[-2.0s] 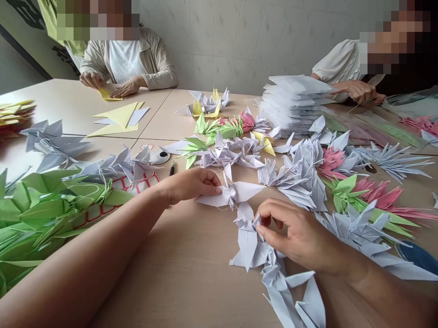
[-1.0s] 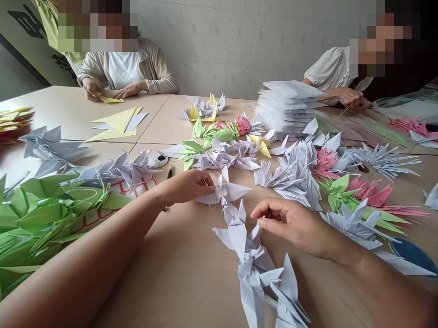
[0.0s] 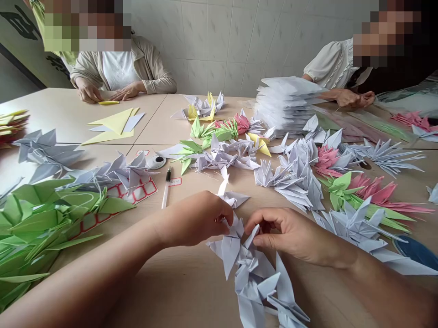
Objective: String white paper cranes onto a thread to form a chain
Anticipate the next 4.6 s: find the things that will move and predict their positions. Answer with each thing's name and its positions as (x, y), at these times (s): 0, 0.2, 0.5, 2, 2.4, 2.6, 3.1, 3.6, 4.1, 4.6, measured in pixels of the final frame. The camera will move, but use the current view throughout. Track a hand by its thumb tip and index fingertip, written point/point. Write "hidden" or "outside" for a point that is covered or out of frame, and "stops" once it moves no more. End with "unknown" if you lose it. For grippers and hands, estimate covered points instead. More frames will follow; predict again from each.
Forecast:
chain of white paper cranes: (246, 258) (244, 258) (240, 254) (246, 233) (249, 242) (250, 242) (243, 245) (244, 247) (247, 240) (254, 220)
left hand: (227, 229)/(231, 231) (222, 218)/(225, 226) (215, 214)/(218, 223) (224, 211)/(224, 210) (249, 226)/(255, 222) (250, 231)/(250, 229) (242, 216)/(238, 223) (242, 213)/(239, 216) (234, 200)/(237, 203) (225, 194)/(225, 198)
right hand: (249, 240)/(246, 238) (247, 238)/(243, 242) (250, 235)/(247, 242) (268, 200)/(262, 191) (260, 231)/(267, 236) (259, 230)/(265, 238) (252, 238)/(253, 246) (256, 242)/(259, 253) (261, 234)/(261, 245) (274, 210)/(274, 220)

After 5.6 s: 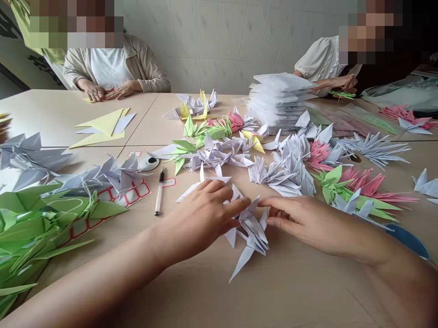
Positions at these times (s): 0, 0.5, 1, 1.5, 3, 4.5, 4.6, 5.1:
chain of white paper cranes: (246, 223) (238, 220) (234, 219) (236, 216) (239, 219) (220, 211) (221, 209) (222, 207)
left hand: (239, 222)/(248, 206) (232, 209)/(230, 212) (230, 207)/(226, 213) (228, 206)/(227, 206) (239, 205)/(249, 202) (207, 288)/(237, 272) (207, 291)/(237, 275) outside/(250, 317)
right hand: (267, 216)/(255, 210) (267, 227)/(259, 229) (264, 225)/(257, 239) (259, 234)/(257, 241) (253, 221)/(268, 240) (241, 211)/(250, 226) (242, 207)/(251, 222) (244, 206)/(252, 220)

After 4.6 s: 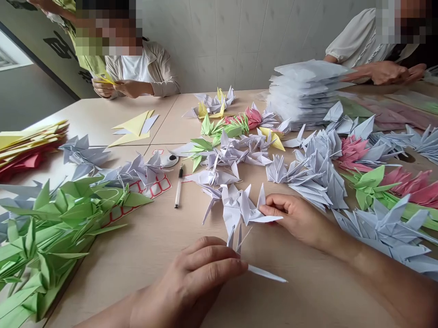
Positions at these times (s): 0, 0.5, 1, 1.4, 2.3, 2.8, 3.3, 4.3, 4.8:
left hand: (220, 281)/(250, 270) outside/(262, 311) (217, 258)/(231, 237) (216, 253)/(232, 255) (215, 287)/(239, 277) outside/(259, 303) (241, 293)/(257, 285) (230, 286)/(250, 281) (228, 280)/(245, 280)

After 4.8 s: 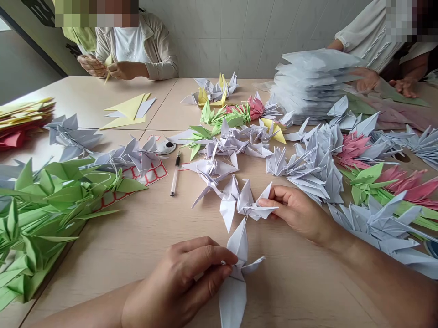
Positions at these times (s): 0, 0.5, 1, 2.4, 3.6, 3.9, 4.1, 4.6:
chain of white paper cranes: (237, 200) (236, 202) (237, 203) (231, 213) (240, 214) stops
left hand: (223, 267)/(240, 267) (233, 302)/(256, 298) (224, 253)/(231, 257) (232, 292)/(235, 269) (225, 207)/(230, 215) (224, 209)/(231, 217) (226, 208)/(238, 212) (221, 188)/(214, 186)
right hand: (256, 200)/(262, 211) (256, 201)/(260, 211) (258, 197)/(261, 209) (263, 219)/(264, 226) (255, 224)/(248, 227) (255, 228)/(247, 224) (255, 226)/(247, 219) (252, 234)/(245, 211)

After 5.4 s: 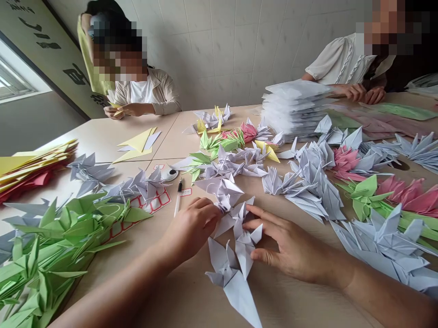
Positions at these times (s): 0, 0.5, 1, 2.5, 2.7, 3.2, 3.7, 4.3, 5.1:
chain of white paper cranes: (237, 235) (237, 233) (237, 233) (254, 270) (254, 273) (247, 267) (231, 248) (227, 250) (226, 245)
left hand: (215, 216)/(221, 219) (216, 211)/(217, 209) (217, 209)/(212, 187) (217, 217)/(216, 220) (219, 210)/(215, 213) (220, 208)/(214, 213) (187, 197)/(187, 187) (213, 210)/(220, 220) (201, 209)/(207, 207)
right hand: (251, 255)/(242, 228) (253, 253)/(244, 228) (268, 228)/(254, 222) (272, 264)/(256, 254) (269, 265)/(253, 254) (246, 212)/(242, 206) (228, 193)/(231, 202) (243, 190)/(242, 197) (246, 184)/(247, 186)

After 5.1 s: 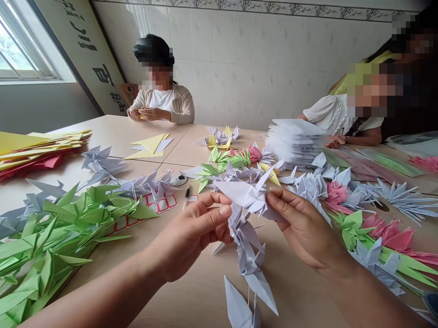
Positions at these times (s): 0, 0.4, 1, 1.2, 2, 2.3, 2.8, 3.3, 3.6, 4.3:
chain of white paper cranes: (246, 241) (248, 242) (245, 241) (244, 244) (242, 245) (245, 249) (245, 245) (249, 249) (251, 256) (247, 250)
left hand: (233, 208)/(232, 208) (242, 216)/(240, 234) (231, 205)/(217, 207) (229, 203)/(210, 201) (234, 213)/(208, 205) (238, 212)/(210, 203) (233, 213)/(234, 209) (237, 225)/(245, 218) (242, 237)/(245, 232) (241, 242)/(244, 227)
right hand: (266, 195)/(263, 198) (263, 197)/(259, 203) (254, 210)/(250, 212) (248, 217)/(244, 218) (247, 219)/(245, 211) (254, 226)/(251, 224) (262, 213)/(259, 215) (258, 225)/(261, 221) (257, 242)/(263, 234) (261, 229)/(261, 232)

